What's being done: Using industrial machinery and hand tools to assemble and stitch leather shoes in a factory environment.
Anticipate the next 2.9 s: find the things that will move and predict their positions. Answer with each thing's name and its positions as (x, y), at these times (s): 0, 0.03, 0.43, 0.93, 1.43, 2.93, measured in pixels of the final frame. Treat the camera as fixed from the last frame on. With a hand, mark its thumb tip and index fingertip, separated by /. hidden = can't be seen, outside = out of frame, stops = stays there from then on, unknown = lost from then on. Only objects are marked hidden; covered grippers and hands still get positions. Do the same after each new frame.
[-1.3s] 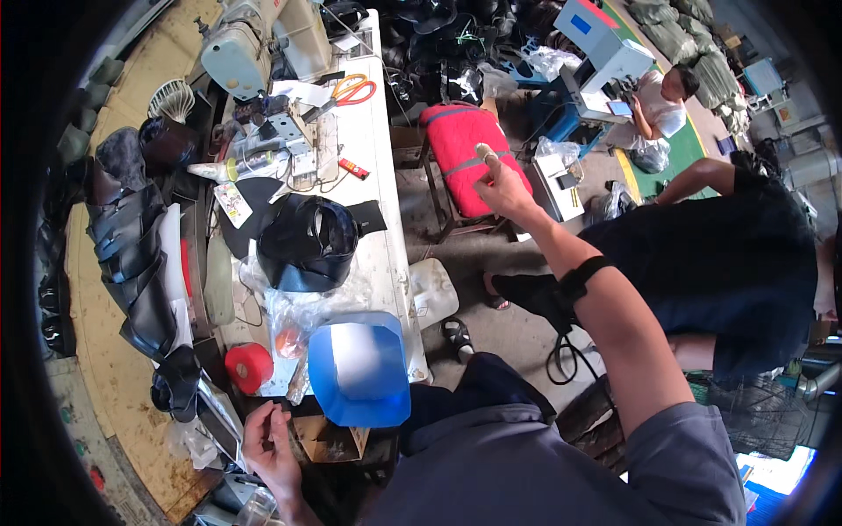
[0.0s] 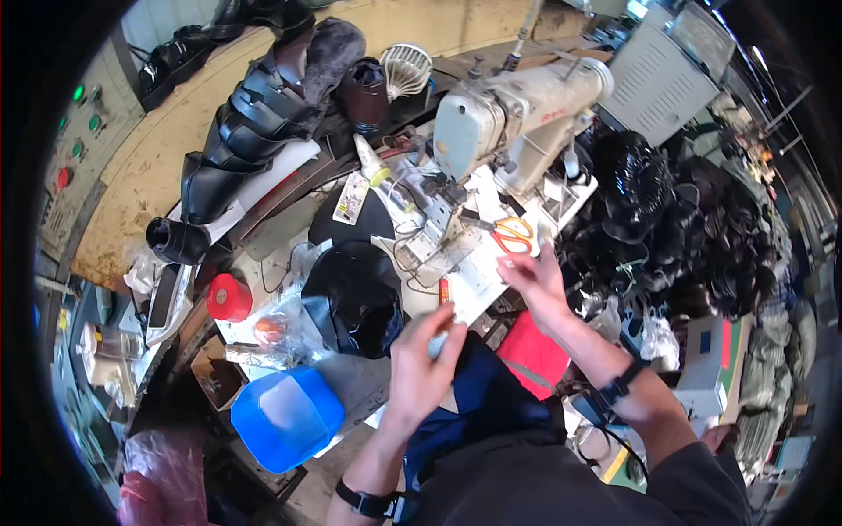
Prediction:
left hand: (458, 327)/(450, 312) (454, 310)/(446, 296) (446, 216)/(440, 204) (483, 247)/(488, 240) (478, 245)/(481, 240) (461, 223)/(462, 213)
right hand: (504, 268)/(534, 239) (498, 255)/(526, 231) (486, 227)/(489, 205) (478, 224)/(470, 212) (510, 249)/(507, 223) (483, 222)/(480, 170)

